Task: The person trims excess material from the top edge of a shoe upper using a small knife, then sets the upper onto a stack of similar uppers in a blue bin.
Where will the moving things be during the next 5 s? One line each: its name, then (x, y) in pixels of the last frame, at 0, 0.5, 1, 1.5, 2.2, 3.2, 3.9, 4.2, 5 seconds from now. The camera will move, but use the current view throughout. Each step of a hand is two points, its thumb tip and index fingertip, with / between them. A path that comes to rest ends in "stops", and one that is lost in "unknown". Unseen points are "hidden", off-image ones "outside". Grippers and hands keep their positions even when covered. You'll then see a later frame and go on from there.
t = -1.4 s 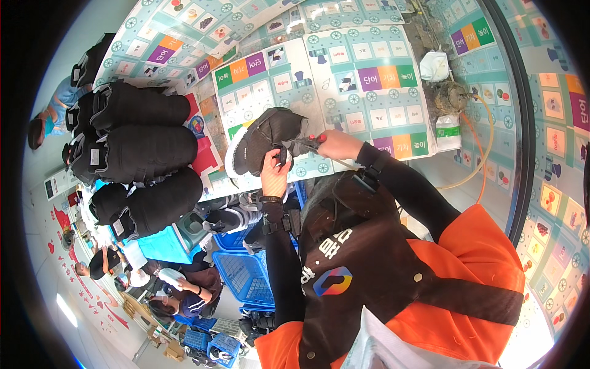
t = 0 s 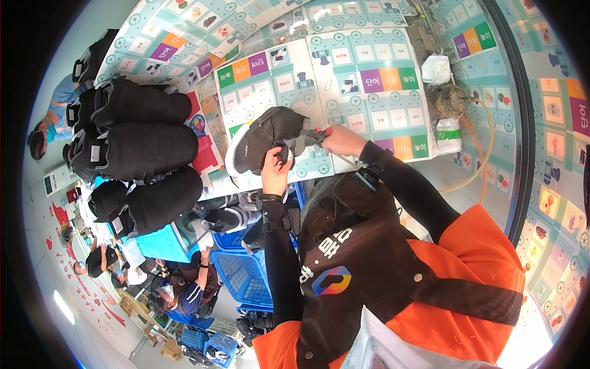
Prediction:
black shoe upper with grey lining: (267, 140) (266, 134) (274, 141) (274, 145) (275, 151) (263, 126) (273, 115) (270, 113) (266, 111)
red-handled trimming tool with hose: (320, 136) (321, 134) (367, 104) (381, 118) (381, 118) (371, 106) (352, 122) (359, 118) (370, 125)
left hand: (291, 161)/(281, 149) (286, 153)/(279, 143) (253, 172)/(246, 163) (254, 180)/(247, 165) (243, 188)/(237, 169) (229, 140)/(234, 136) (252, 121)/(250, 121) (246, 124)/(244, 123) (230, 128)/(230, 117)
right hand: (326, 146)/(333, 151) (329, 149)/(333, 154) (360, 117)/(367, 100) (308, 121)/(313, 106) (309, 111)/(303, 118) (376, 113)/(379, 104) (346, 132)/(346, 125) (355, 130)/(356, 122) (367, 134)/(364, 127)

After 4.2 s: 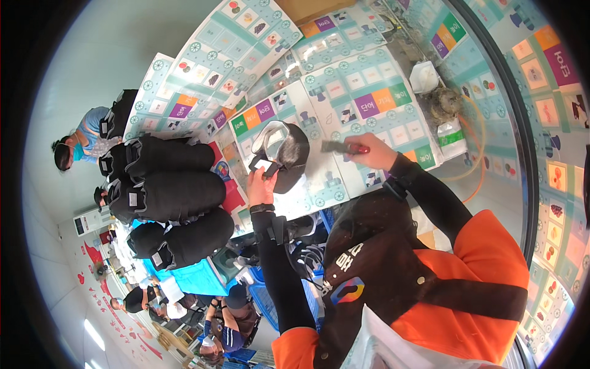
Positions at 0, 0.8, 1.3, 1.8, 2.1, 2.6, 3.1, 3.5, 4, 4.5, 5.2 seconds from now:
black shoe upper with grey lining: (281, 155) (278, 153) (278, 156) (287, 158) (286, 162) (282, 191) (291, 264) (216, 279) (204, 285) stops
red-handled trimming tool with hose: (348, 148) (354, 153) (359, 157) (355, 154) (358, 149) (365, 126) (368, 111) (369, 120) (352, 138) (362, 145) (362, 145)
black shoe upper with grey lining: (195, 239) (195, 239) (195, 239) (195, 239) (195, 239) (195, 239) (195, 239) (195, 239) (195, 239) (187, 238) (163, 261)
left hand: (261, 167)/(260, 167) (249, 172)/(248, 164) (251, 167)/(248, 156) (263, 170)/(263, 161) (262, 174)/(262, 165) (272, 213)/(267, 206) (293, 262)/(290, 264) (218, 289)/(216, 293) (180, 264)/(167, 264) (184, 255)/(181, 257) (166, 285)/(160, 287)
right hand: (352, 158)/(352, 151) (359, 160)/(357, 154) (366, 160)/(361, 155) (362, 159)/(358, 155) (368, 155)/(365, 151) (361, 140)/(356, 126) (362, 119)/(355, 112) (360, 143)/(354, 138) (331, 173)/(326, 165) (303, 195)/(295, 188) (238, 240)/(235, 230)

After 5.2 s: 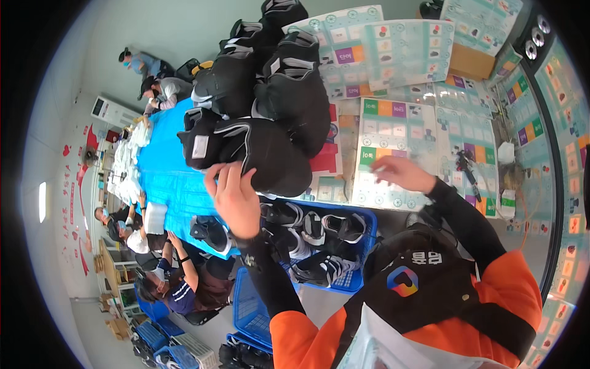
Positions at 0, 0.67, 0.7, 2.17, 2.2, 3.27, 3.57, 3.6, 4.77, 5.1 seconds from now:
black shoe upper with grey lining: (242, 152) (121, 226) (128, 231) (387, 200) (386, 200) (392, 202) (399, 178) (397, 177) (430, 154) (430, 154)
left hand: (249, 171)/(242, 165) (143, 265)/(127, 265) (146, 272)/(131, 271) (373, 187)/(370, 181) (373, 188)/(370, 182) (366, 182)/(372, 184) (369, 192)/(362, 182) (369, 194)/(363, 188) (454, 174)/(454, 163) (492, 164)/(496, 157)
right hand: (379, 178)/(373, 170) (297, 151)/(294, 154) (296, 151)/(294, 155) (395, 182)/(396, 178) (394, 184)/(395, 180) (390, 192)/(385, 175) (419, 172)/(422, 162) (417, 174)/(421, 163) (481, 174)/(478, 168) (484, 177)/(478, 165)

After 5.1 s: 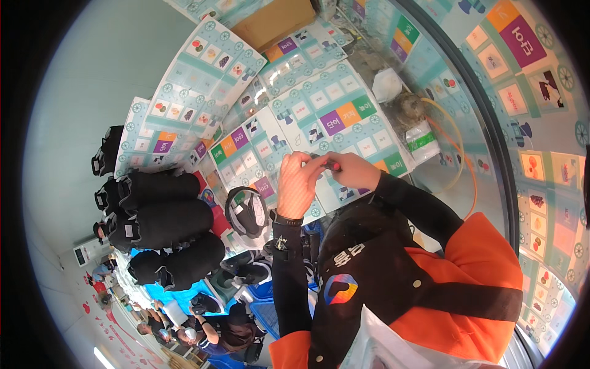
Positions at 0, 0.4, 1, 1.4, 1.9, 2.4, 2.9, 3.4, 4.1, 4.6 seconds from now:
red-handled trimming tool with hose: (327, 164) (327, 171) (353, 152) (331, 162) (324, 170) (313, 183) stops
black shoe upper with grey lining: (247, 215) (247, 215) (247, 218) (245, 214) (269, 201) (277, 184) (276, 184) (276, 188) (281, 189) (276, 194)
left hand: (322, 171)/(324, 157) (323, 174)/(322, 164) (259, 229)/(253, 244) (260, 232)/(253, 238) (266, 177)/(250, 164) (271, 189)/(255, 175) (276, 183)/(256, 175) (274, 167)/(255, 159) (277, 156)/(268, 151) (265, 173)/(262, 169)
right hand: (337, 173)/(325, 161) (335, 180)/(328, 173) (358, 164)/(349, 158) (341, 175)/(332, 167) (334, 182)/(325, 176) (320, 188)/(318, 183) (319, 191)/(319, 188) (317, 187)/(317, 183) (317, 195)/(317, 190) (316, 193)/(315, 187)

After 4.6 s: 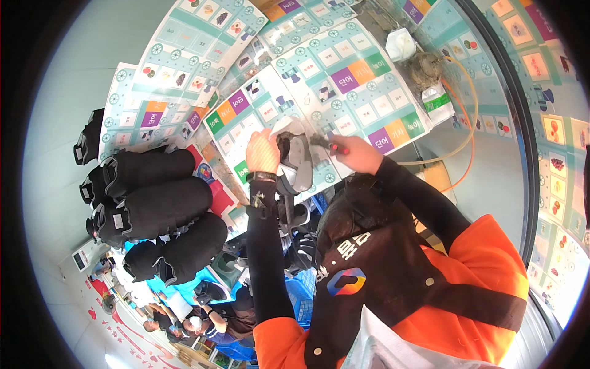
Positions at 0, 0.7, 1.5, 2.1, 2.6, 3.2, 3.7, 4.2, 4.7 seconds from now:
red-handled trimming tool with hose: (331, 146) (344, 123) (359, 118) (359, 115) (358, 118) (353, 101) (327, 108) (330, 111) (330, 114)
black shoe upper with grey lining: (292, 157) (296, 124) (331, 103) (331, 104) (329, 105) (298, 97) (293, 106) (295, 106) (293, 112)
left hand: (273, 136)/(269, 132) (274, 122)/(277, 103) (320, 97)/(318, 87) (329, 93)/(315, 90) (326, 96)/(313, 91) (287, 107)/(279, 100) (291, 124)/(280, 117) (294, 119)/(283, 113) (288, 132)/(282, 133)
right hand: (335, 154)/(333, 148) (353, 131)/(349, 125) (366, 126)/(366, 123) (367, 123)/(365, 121) (366, 122)/(363, 122) (359, 115)/(355, 110) (335, 116)/(333, 117) (337, 119)/(338, 119) (338, 121)/(339, 122)

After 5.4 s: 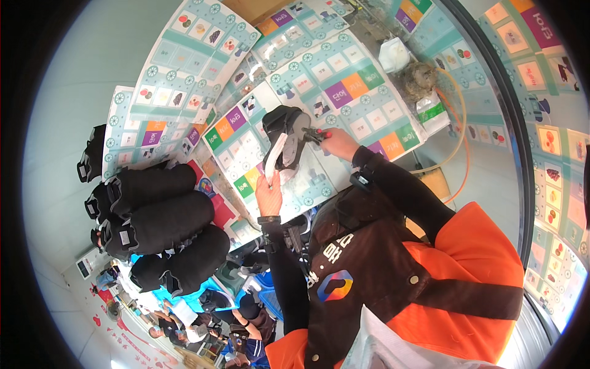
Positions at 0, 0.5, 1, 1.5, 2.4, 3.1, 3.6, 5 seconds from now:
red-handled trimming tool with hose: (318, 136) (317, 147) (321, 147) (355, 140) (353, 112) (349, 135) (325, 140) (338, 128)
black shoe upper with grey lining: (285, 140) (285, 141) (286, 141) (284, 145) (234, 134) (264, 138) (268, 136) (281, 114)
left hand: (275, 172)/(274, 176) (278, 172)/(275, 177) (283, 173)/(277, 179) (262, 153)/(251, 139) (230, 154)/(223, 152) (296, 122)/(289, 119) (298, 118)/(291, 115) (312, 111)/(301, 107)
right hand: (322, 146)/(326, 147) (325, 160)/(327, 162) (328, 155)/(333, 156) (354, 153)/(353, 144) (357, 128)/(350, 119) (355, 148)/(351, 139) (334, 147)/(332, 145) (343, 137)/(343, 133)

